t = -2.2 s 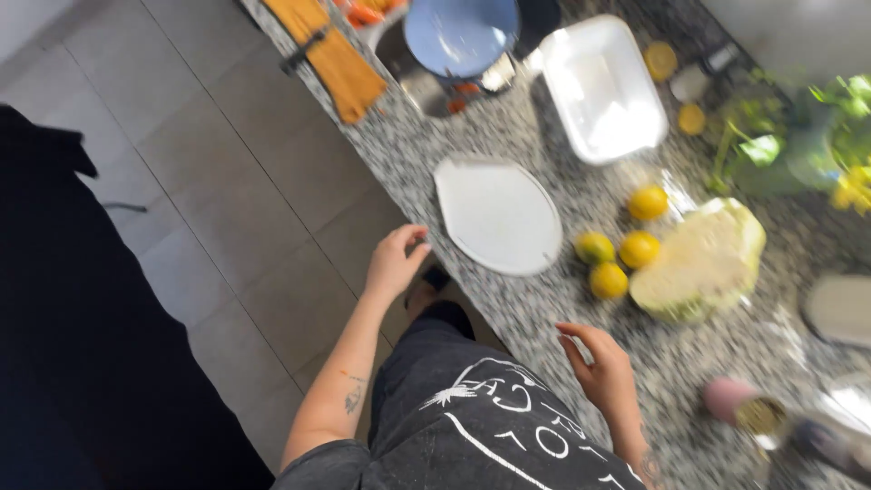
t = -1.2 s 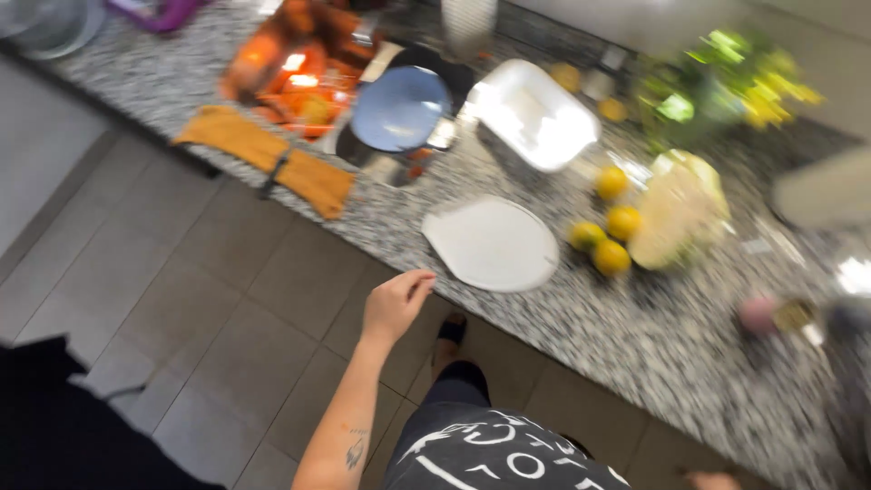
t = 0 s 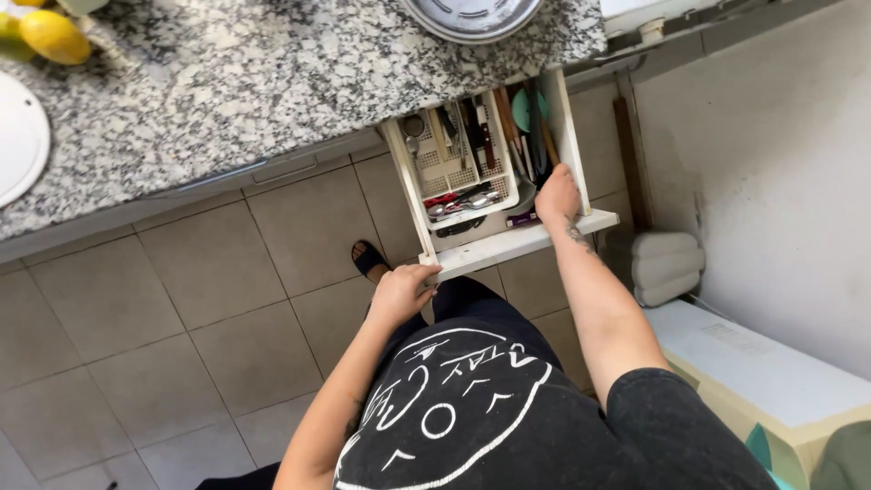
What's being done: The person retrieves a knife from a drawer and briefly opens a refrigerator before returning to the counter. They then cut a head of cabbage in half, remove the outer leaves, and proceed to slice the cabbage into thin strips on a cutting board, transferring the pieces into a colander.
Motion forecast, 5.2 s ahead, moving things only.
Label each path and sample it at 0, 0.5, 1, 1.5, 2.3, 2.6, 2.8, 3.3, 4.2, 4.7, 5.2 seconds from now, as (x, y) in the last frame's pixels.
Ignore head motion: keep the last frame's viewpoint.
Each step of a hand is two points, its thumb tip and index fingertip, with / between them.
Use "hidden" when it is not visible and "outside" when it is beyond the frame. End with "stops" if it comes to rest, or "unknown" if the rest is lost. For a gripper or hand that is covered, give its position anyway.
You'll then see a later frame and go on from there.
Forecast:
large black-handled chef's knife: hidden (572, 184) (743, 195) outside outside outside outside (36, 12) outside outside outside
white cutlery drawer: (490, 177) (491, 183) (479, 161) hidden hidden hidden hidden hidden hidden hidden hidden
yellow lemon: outside outside outside (24, 5) (15, 22) (10, 29) (10, 29) (10, 29) (9, 44) outside outside
yellow lemon: (56, 37) (56, 37) (56, 37) (56, 37) (56, 37) (56, 37) (56, 37) (56, 37) outside outside outside
greenish-yellow lemon: (11, 37) (11, 37) (11, 37) (11, 37) (11, 37) (11, 37) (11, 37) (123, 141) (65, 102) outside outside
left hand: (433, 292)/(439, 270) (434, 284)/(441, 265) (407, 222)/(412, 193) outside outside outside outside outside (78, 109)/(38, 56) outside outside
right hand: (553, 187)/(559, 177) (597, 209)/(601, 181) (718, 227)/(726, 160) (270, 135)/(286, 106) (137, 47)/(147, 45) (131, 39)/(153, 40) (123, 72)/(148, 77) (121, 142)/(142, 104) outside outside outside

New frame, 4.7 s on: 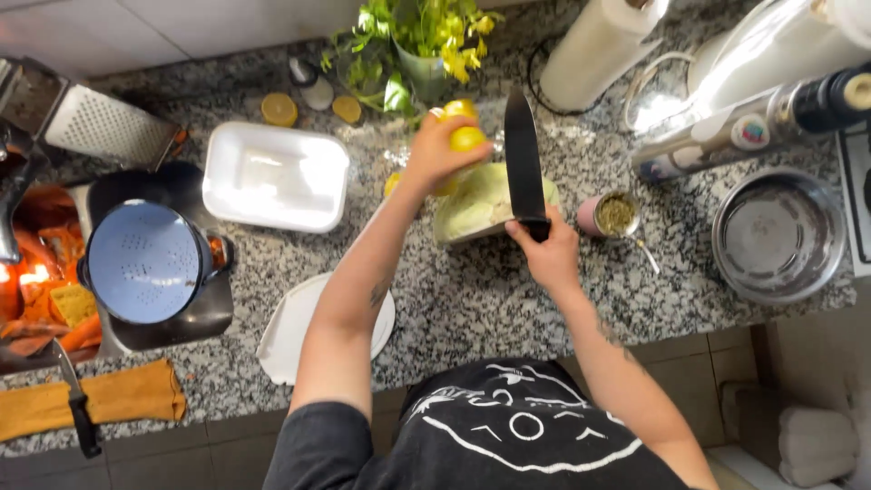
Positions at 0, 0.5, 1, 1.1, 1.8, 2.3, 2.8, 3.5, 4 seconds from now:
large black-handled chef's knife: (525, 166) (520, 165) (517, 164) (517, 168) (530, 207) (545, 276) (547, 308) hidden hidden
yellow lemon: (396, 186) (396, 186) (456, 145) (462, 139) (463, 156) (463, 156) (463, 156) hidden hidden
yellow lemon: (460, 113) (516, 59) (516, 59) (516, 59) (516, 59) (516, 59) (516, 59) hidden hidden
yellow lemon: (467, 139) (484, 108) (484, 108) (484, 108) (484, 108) (484, 108) (484, 108) hidden hidden
greenish-yellow lemon: (483, 207) (523, 110) (523, 110) (523, 110) (523, 110) (523, 110) (523, 110) hidden hidden
green cup of leafy herbs: (425, 71) (425, 71) (425, 71) (425, 71) (460, 53) (468, 52) (468, 52) hidden hidden
left hand: (491, 151)/(475, 124) (488, 154)/(492, 148) (448, 171)/(467, 135) (440, 131)/(431, 106) (480, 86)/(422, 34) (391, 226)/(380, 212) (279, 455)/(265, 447) outside outside
right hand: (506, 224)/(523, 208) (504, 221)/(521, 211) (502, 222)/(519, 216) (504, 224)/(523, 202) (520, 252)/(545, 209) (568, 307)/(583, 292) (471, 354)/(466, 339) outside outside

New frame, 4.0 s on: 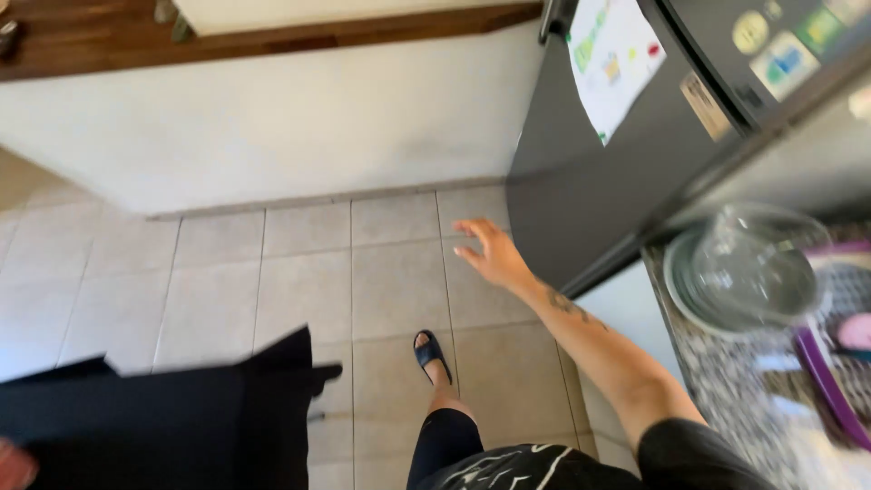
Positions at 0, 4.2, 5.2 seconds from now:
small jar with yellow lid: hidden (451, 248) outside
left hand: (382, 451)/(375, 439) (455, 278)/(477, 261) outside
right hand: (459, 250)/(457, 228) (383, 438)/(410, 418) unknown

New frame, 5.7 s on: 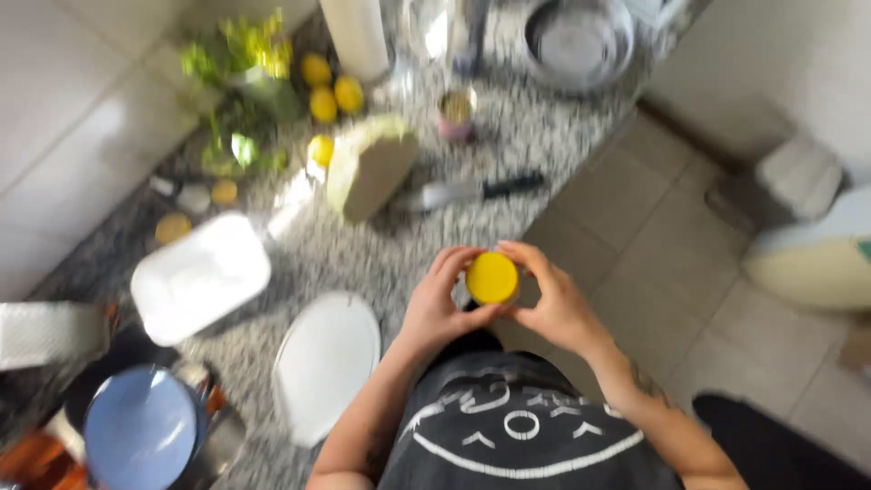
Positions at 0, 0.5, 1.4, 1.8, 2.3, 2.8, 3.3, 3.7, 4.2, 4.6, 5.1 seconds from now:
large black-handled chef's knife: (470, 192) (470, 192) (470, 192) (470, 192) (465, 188) (519, 215) (480, 188) (406, 264) (308, 355) (296, 357) (300, 360)
large piece of green cabbage: (370, 166) (370, 166) (370, 166) (370, 166) (370, 166) (379, 153) (366, 242) (325, 340) (322, 353) (328, 351) (331, 350)
small jar with yellow lid: (491, 278) outside hidden hidden hidden hidden hidden hidden hidden hidden hidden
left hand: (500, 305)/(481, 246) outside outside (336, 14)/(311, 2) (384, 373)/(362, 380) (392, 176)/(343, 130) (366, 254)/(314, 249) (342, 361)/(279, 368) (344, 400)/(258, 392) (338, 410)/(274, 392) (337, 412)/(277, 393)
right hand: (488, 317)/(501, 242) (637, 55)/(638, 28) outside outside (520, 185)/(502, 160) (570, 239)/(560, 222) (514, 227)/(512, 213) (449, 281)/(446, 281) (356, 375)/(356, 364) (345, 380)/(341, 368) (353, 380)/(351, 362)

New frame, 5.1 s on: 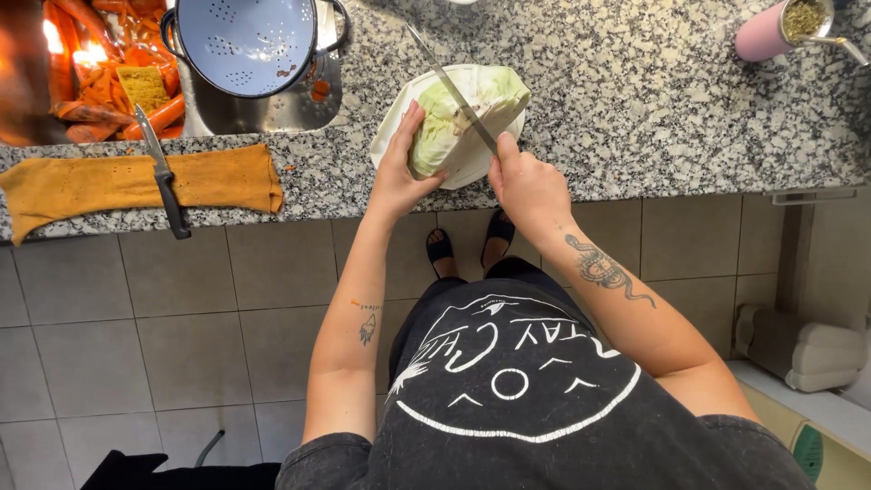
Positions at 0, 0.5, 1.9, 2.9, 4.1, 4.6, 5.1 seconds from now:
large black-handled chef's knife: (457, 98) (468, 112) (456, 124) (449, 140) (622, 109) stops
large piece of green cabbage: (465, 120) (462, 119) (462, 119) (466, 103) (525, 65) outside outside
small cabbage wedge: hidden hidden hidden hidden (438, 107) (447, 97) (393, 107)
left hand: (447, 173)/(422, 105) (503, 2)/(468, 9) (475, 28)/(468, 42) (458, 158)/(424, 77) (444, 149)/(399, 90) (452, 88)/(397, 67) (386, 93)/(429, 66)
right hand: (496, 161)/(504, 145) (493, 163)/(503, 149) (487, 175)/(492, 169) (476, 180)/(477, 158) (521, 48)/(551, 1) outside (537, 63)/(541, 50)

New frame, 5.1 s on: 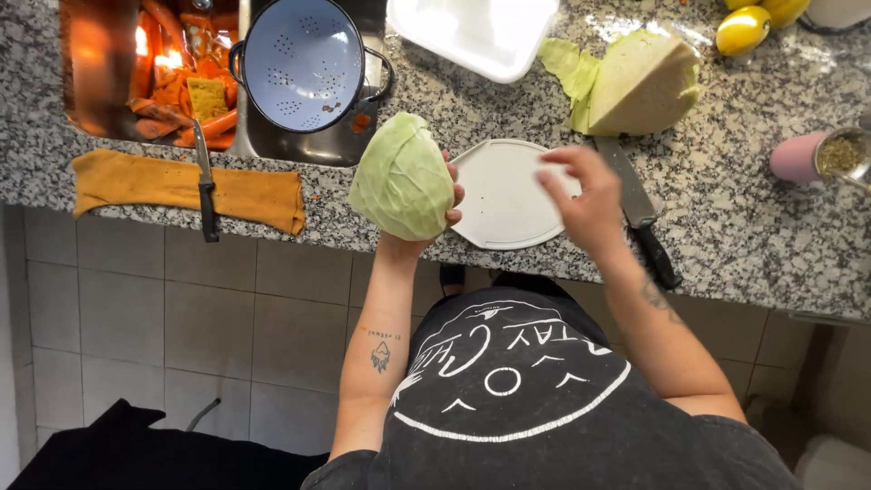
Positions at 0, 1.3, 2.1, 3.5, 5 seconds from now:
small cabbage wedge: (403, 177) (447, 158) (428, 239) (456, 233) (192, 255)
loose outer cabbage leaf: hidden hidden (550, 167) hidden (264, 151)
left hand: (397, 167)/(444, 144) (413, 172)/(403, 151) (405, 193)/(482, 190) (443, 199)/(496, 200) (165, 231)/(184, 193)
right hand: (538, 168)/(544, 156) (474, 227)/(488, 207) (637, 160)/(632, 151) (491, 202)/(490, 191) (272, 157)/(268, 142)

